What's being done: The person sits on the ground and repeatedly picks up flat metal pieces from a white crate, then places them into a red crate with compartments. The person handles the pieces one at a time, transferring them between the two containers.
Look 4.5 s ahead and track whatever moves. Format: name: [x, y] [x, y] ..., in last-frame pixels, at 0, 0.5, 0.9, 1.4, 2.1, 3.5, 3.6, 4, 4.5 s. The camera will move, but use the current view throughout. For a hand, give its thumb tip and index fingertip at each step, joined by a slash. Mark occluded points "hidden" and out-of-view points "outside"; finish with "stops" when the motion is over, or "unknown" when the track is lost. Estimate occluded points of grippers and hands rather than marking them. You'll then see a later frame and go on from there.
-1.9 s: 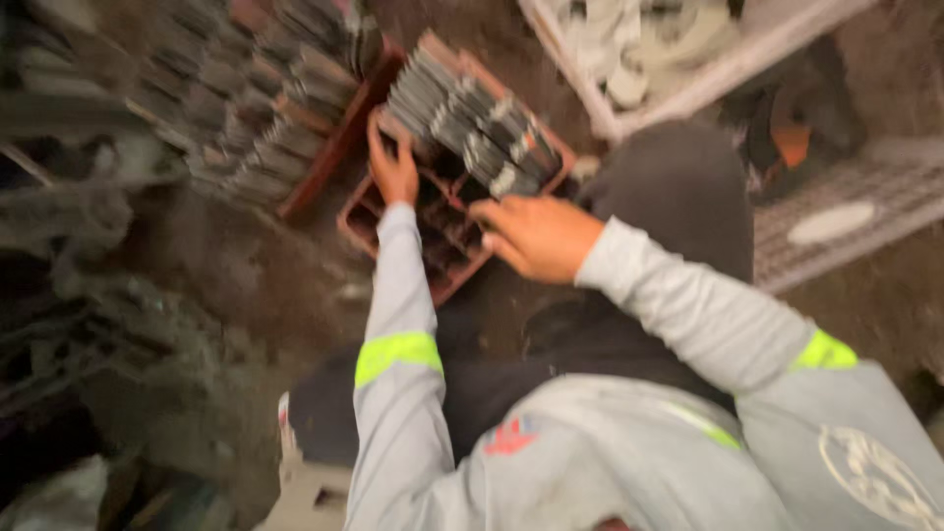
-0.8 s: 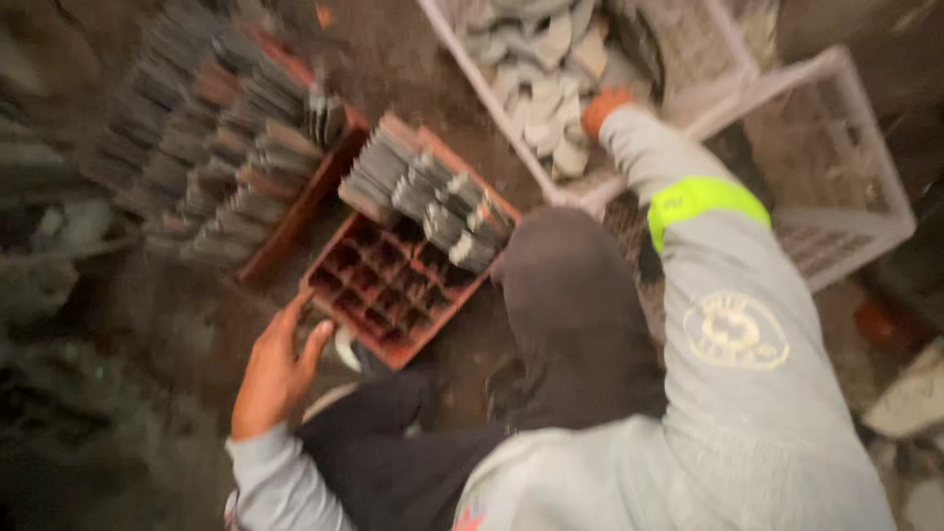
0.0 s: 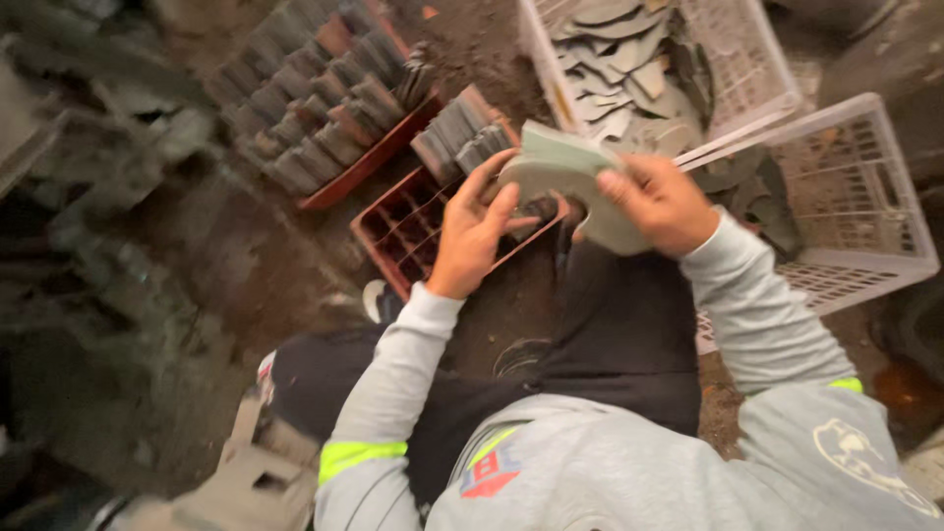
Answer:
bunch of light grey curved metal plates: [575, 174] [584, 170] [547, 180] [462, 236] [421, 228] [472, 231] [472, 230] [455, 241] [443, 234]
dark curved metal plate: hidden hidden hidden hidden hidden [673, 148] [509, 202] [437, 196] [451, 228]
left hand: [507, 196]/[509, 162] [479, 220]/[480, 194] [518, 255]/[514, 224] [416, 195]/[434, 167] [388, 199]/[386, 161] [431, 204]/[431, 199] [429, 204]/[431, 200] [391, 198]/[403, 187] [410, 197]/[412, 175]
right hand: [610, 188]/[599, 198] [604, 170]/[587, 176] [559, 185]/[552, 163] [488, 292]/[464, 250] [786, 146]/[771, 136] [690, 191]/[699, 168] [558, 216]/[561, 200] [474, 217]/[467, 204] [467, 236]/[440, 209]

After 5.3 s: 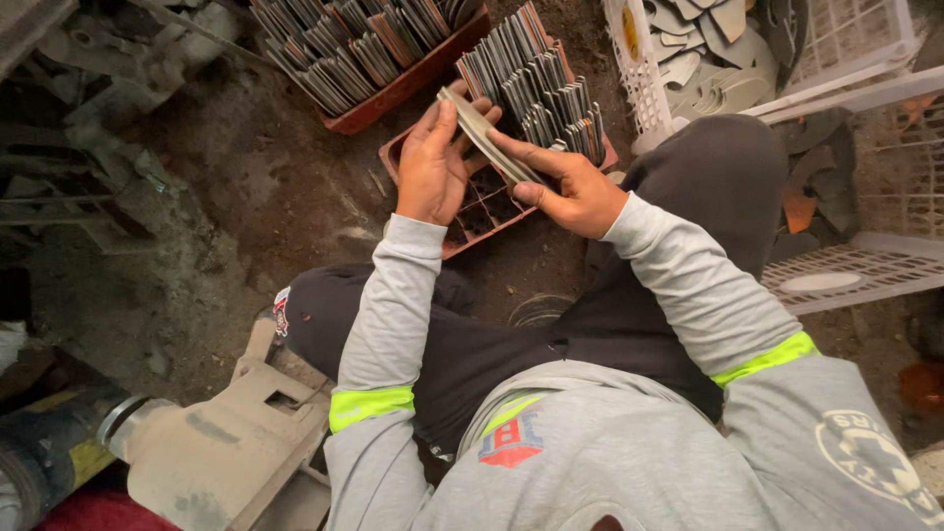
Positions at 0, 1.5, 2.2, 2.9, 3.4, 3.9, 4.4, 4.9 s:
bunch of light grey curved metal plates: [487, 142] [519, 133] hidden hidden hidden hidden hidden hidden
bunch of light grey curved metal plates: hidden hidden hidden hidden hidden [735, 31] outside [674, 50]
left hand: [441, 105]/[460, 81] [505, 102]/[488, 71] [505, 102]/[477, 55] [355, 120]/[336, 76] [379, 134]/[362, 97] [401, 152]/[382, 92] [471, 179]/[463, 125] [580, 151]/[578, 85]
right hand: [517, 192]/[493, 134] [558, 121]/[554, 85] [559, 136]/[557, 85] outside unknown

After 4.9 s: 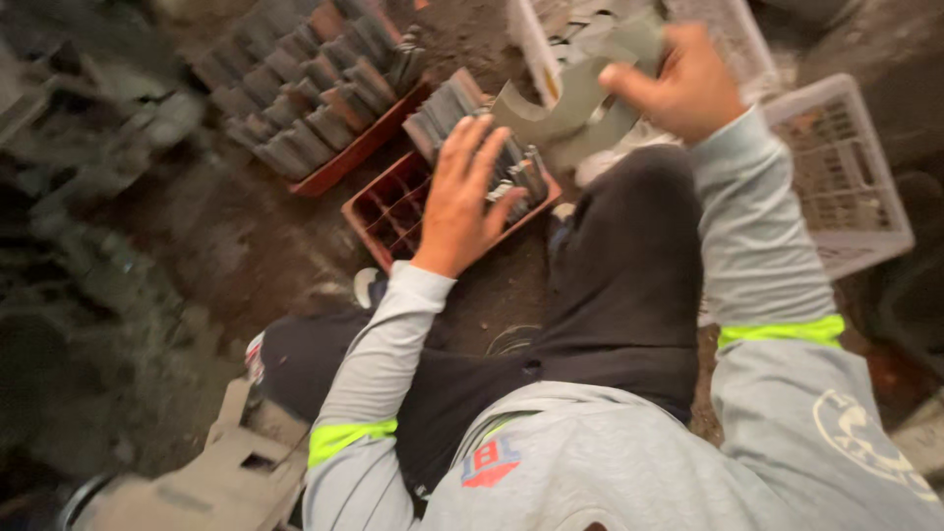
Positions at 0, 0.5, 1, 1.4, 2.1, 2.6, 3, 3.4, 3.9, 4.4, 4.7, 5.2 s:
bunch of light grey curved metal plates: [575, 100] [490, 130] [421, 163] [422, 141] [450, 131] [409, 160] [407, 165] [395, 182] [393, 189] [439, 217] [484, 217] [485, 214]
dark curved metal plate: hidden hidden hidden hidden hidden hidden hidden hidden [692, 232] [730, 202] [607, 144] [481, 181]
left hand: [510, 190]/[496, 136] [449, 181]/[449, 160] [437, 170]/[440, 152] [432, 170]/[427, 151] [452, 177]/[449, 158] [391, 159]/[390, 127] [368, 150]/[372, 119] [348, 153]/[355, 124] [362, 157]/[362, 142] [409, 176]/[404, 168] [446, 178]/[445, 175] [447, 175]/[450, 162]
right hand: [616, 76]/[616, 70] [521, 72]/[509, 83] [451, 163]/[449, 165] [422, 205]/[446, 180] [468, 125]/[468, 139] [441, 191]/[411, 142] [441, 214]/[407, 166] [592, 153]/[595, 108] [664, 228]/[695, 232] [735, 203]/[751, 206] [636, 177]/[648, 154] [508, 207]/[488, 186]

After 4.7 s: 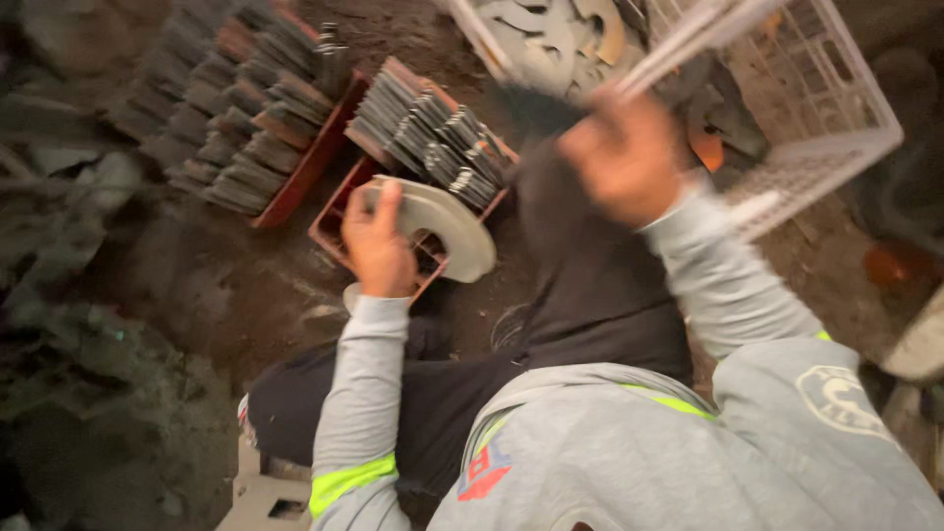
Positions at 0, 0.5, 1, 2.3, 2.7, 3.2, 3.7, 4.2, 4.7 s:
bunch of light grey curved metal plates: [440, 217] [439, 215] [402, 197] [412, 173] hidden hidden hidden hidden hidden
dark curved metal plate: [546, 112] [425, 182] [411, 194] hidden hidden hidden hidden hidden hidden
bunch of light grey curved metal plates: hidden hidden hidden hidden hidden hidden hidden outside [521, 13]
left hand: [388, 187]/[387, 183] [389, 183]/[389, 166] [362, 178]/[366, 149] [385, 147]/[356, 127] [400, 159]/[375, 138] [369, 170]/[352, 144] [277, 234]/[261, 209] [314, 228]/[293, 201] [320, 221]/[299, 191]
right hand: [584, 142]/[593, 112] [459, 203]/[433, 184] [440, 235]/[406, 195] [451, 185]/[435, 152] [449, 203]/[434, 176] [534, 124]/[527, 117] [580, 15]/[601, 7] [525, 3]/outside [511, 25]/[535, 5]

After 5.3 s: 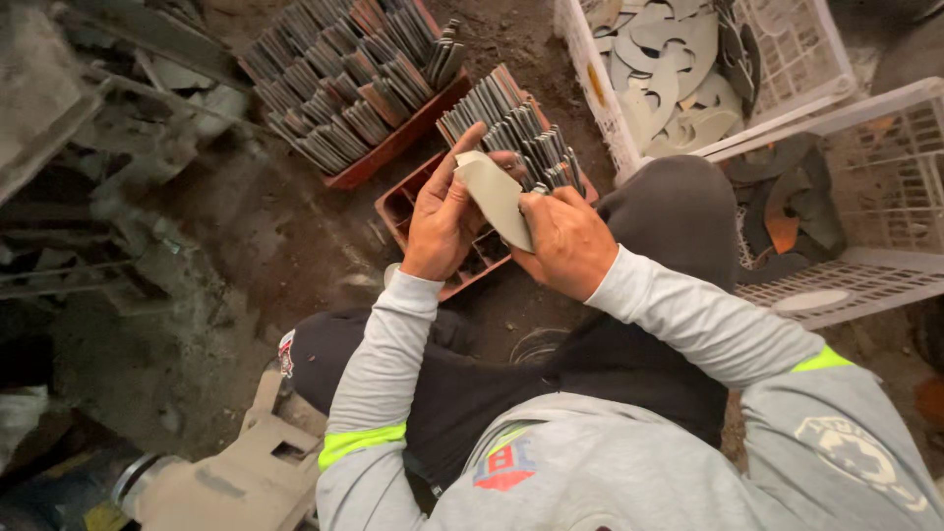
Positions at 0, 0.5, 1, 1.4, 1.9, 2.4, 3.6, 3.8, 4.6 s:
bunch of light grey curved metal plates: [494, 196] [501, 193] [495, 192] [505, 176] [479, 203] [444, 206] [496, 211] [518, 212] [511, 232]
dark curved metal plate: hidden hidden hidden hidden hidden [762, 199] [833, 177] [691, 165] [515, 201]
left hand: [464, 171]/[478, 126] [481, 184]/[487, 138] [458, 162]/[461, 140] [458, 174]/[464, 150] [455, 179]/[462, 160] [416, 169]/[417, 154] [453, 173]/[455, 169] [465, 187]/[472, 178] [468, 186]/[476, 167]
right hand: [510, 243]/[514, 201] [509, 246]/[526, 212] [517, 233]/[522, 173] [546, 190]/[527, 188] [496, 253]/[492, 196] [727, 192]/[744, 202] [845, 189]/[874, 183] [713, 189]/[723, 174] [534, 220]/[513, 194]

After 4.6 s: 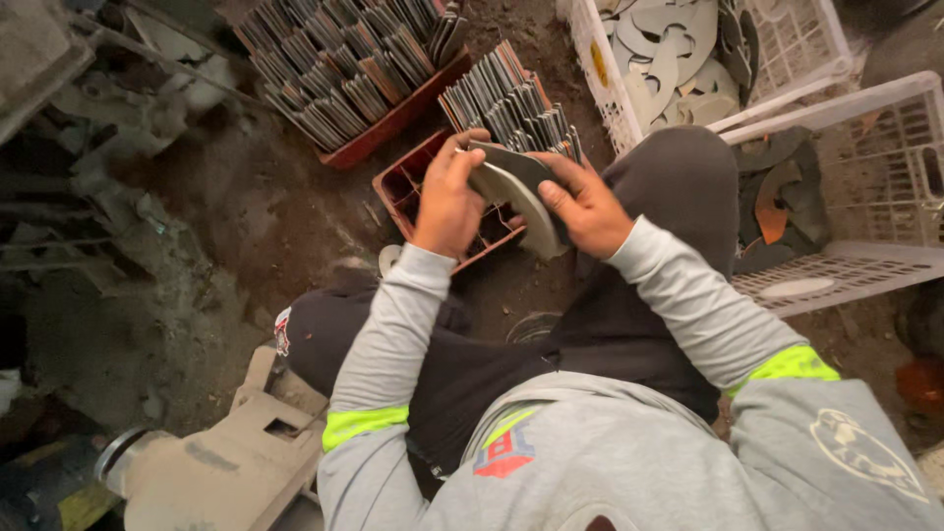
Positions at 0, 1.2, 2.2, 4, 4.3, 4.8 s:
bunch of light grey curved metal plates: [519, 202] [499, 130] [499, 161] hidden hidden hidden
dark curved metal plate: [524, 170] [505, 129] hidden hidden hidden hidden
left hand: [476, 154]/[484, 136] [474, 115]/[469, 72] [482, 147]/[469, 116] [359, 143]/[355, 115] [360, 171]/[354, 144] [414, 140]/[405, 107]
right hand: [544, 187]/[522, 162] [526, 183]/[509, 130] [546, 182]/[543, 138] [671, 58]/[737, 29] [671, 60]/[736, 33] outside

